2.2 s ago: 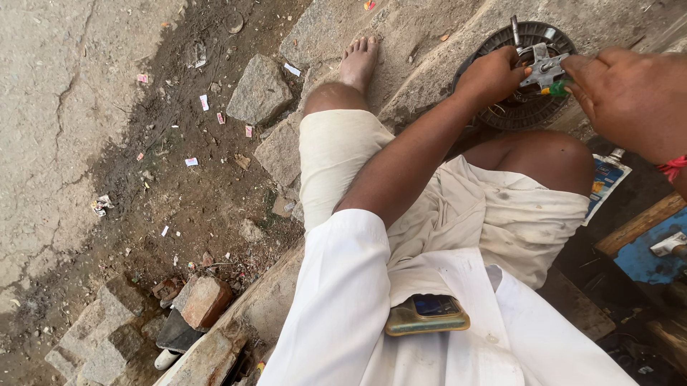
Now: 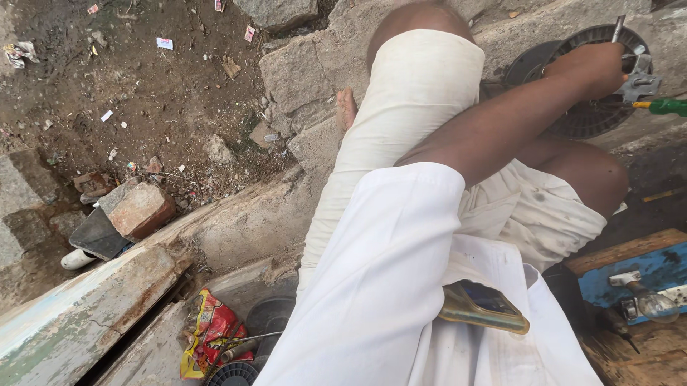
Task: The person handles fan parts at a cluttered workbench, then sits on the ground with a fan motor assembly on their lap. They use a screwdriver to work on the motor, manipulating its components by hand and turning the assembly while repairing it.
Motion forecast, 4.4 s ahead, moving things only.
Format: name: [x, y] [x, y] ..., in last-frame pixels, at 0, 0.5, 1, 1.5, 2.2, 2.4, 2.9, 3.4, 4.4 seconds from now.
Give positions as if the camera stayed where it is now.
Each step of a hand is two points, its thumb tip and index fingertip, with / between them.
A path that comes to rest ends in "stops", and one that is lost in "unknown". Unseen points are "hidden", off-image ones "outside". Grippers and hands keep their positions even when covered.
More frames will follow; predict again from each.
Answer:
green-handled screwdriver: hidden [642, 107] [640, 106] [643, 107] [635, 108] [636, 109] [637, 111] [633, 112] [628, 113]
metal fan motor with wires: [633, 78] [628, 78] [624, 78] [624, 79] [623, 79] [623, 79] [623, 79] [620, 80] [617, 83]
left hand: [626, 77]/[615, 60] [619, 78]/[609, 61] [616, 77]/[607, 63] [615, 78]/[604, 64] [614, 78]/[603, 63] [614, 78]/[604, 63] [614, 77]/[605, 59] [611, 78]/[603, 60] [608, 81]/[598, 66]

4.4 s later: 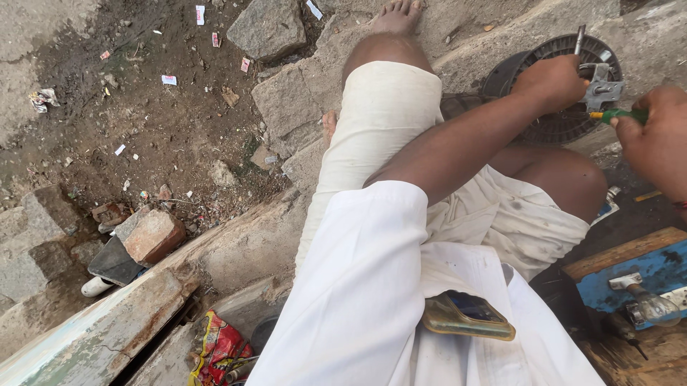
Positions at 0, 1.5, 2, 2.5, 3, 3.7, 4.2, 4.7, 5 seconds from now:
right hand: [609, 109]/[637, 106] [609, 121]/[649, 102] [603, 129]/[621, 119] [606, 115]/[641, 108] [608, 127]/[630, 125] [609, 130]/[647, 94] [619, 128]/[627, 115] [612, 103]/[638, 107] [620, 127]/[645, 117]

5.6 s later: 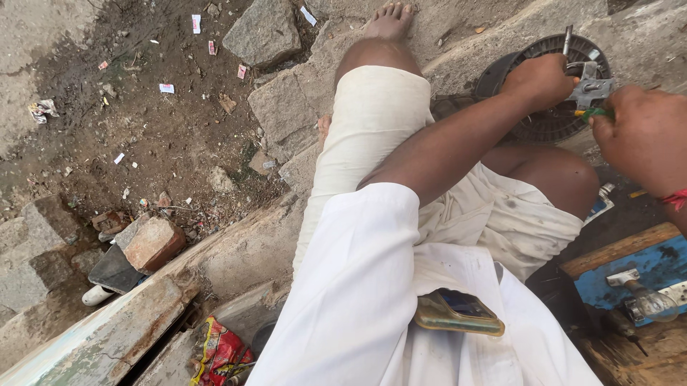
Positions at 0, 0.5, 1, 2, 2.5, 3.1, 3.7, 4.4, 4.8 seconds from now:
green-handled screwdriver: [585, 113] [601, 110] [591, 113] [582, 122] [585, 116] stops
left hand: [576, 80]/[562, 71] [583, 78]/[567, 70] [574, 88]/[564, 71] [582, 98]/[585, 85] stops
right hand: [590, 117]/[613, 114] [615, 116]/[648, 99] [609, 126]/[629, 117] [591, 135]/[607, 132] [595, 119]/[620, 115] [608, 123]/[617, 116] [595, 120]/[623, 108] [591, 122]/[601, 117] [591, 124]/[620, 106]

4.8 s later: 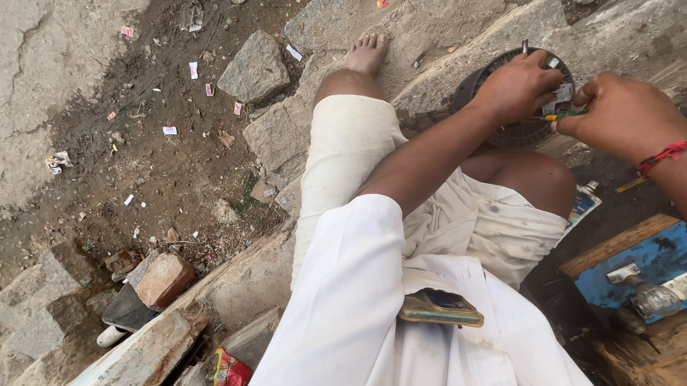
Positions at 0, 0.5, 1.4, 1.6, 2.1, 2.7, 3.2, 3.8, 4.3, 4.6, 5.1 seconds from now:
right hand: [565, 125]/[590, 106] [575, 121]/[585, 108] [563, 125]/[594, 102] [570, 134]/[585, 100] [568, 133]/[577, 129] [560, 114]/[571, 113] [580, 116]/[604, 104] [574, 126]/[589, 117] [565, 120]/[578, 119] [568, 120]/[587, 115] [577, 128]/[588, 116]

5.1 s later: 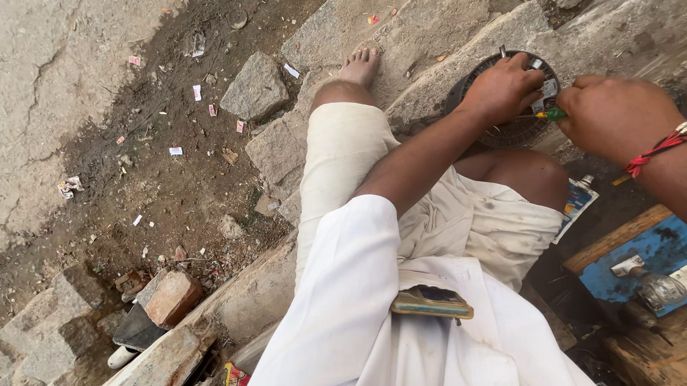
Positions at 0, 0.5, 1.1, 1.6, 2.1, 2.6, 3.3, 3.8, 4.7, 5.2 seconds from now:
right hand: [566, 124]/[576, 112] [553, 116]/[566, 108] [564, 128]/[575, 106] [558, 122]/[570, 113] [565, 129]/[572, 92] [562, 119]/[572, 108] [564, 127]/[576, 117] [564, 123]/[568, 117] [546, 123]/[555, 112] [553, 114]/[563, 106]

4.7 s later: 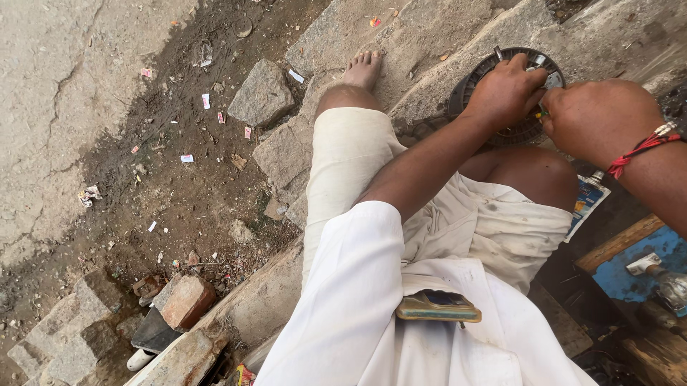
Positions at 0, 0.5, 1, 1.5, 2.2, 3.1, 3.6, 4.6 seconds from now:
green-handled screwdriver: [540, 115] [548, 113] [663, 172] [625, 200] [619, 204] stops
metal fan motor with wires: [532, 85] [535, 85] [527, 86] [531, 94] [524, 88] [575, 74] [567, 99] [536, 122]
left hand: [543, 92]/[538, 82] [545, 92]/[539, 80] [538, 93]/[534, 73] [499, 115]/[496, 91] [490, 70]/[478, 56] [504, 52]/[490, 47] [498, 38]/[486, 35] [519, 62]/[520, 57]
right hand: [552, 121]/[562, 110] [559, 111]/[570, 103] [662, 185]/[675, 179] [608, 208]/[613, 207] [497, 117]/[554, 49] [552, 86]/[606, 47] [619, 95]/[584, 82] [587, 114]/[543, 103]

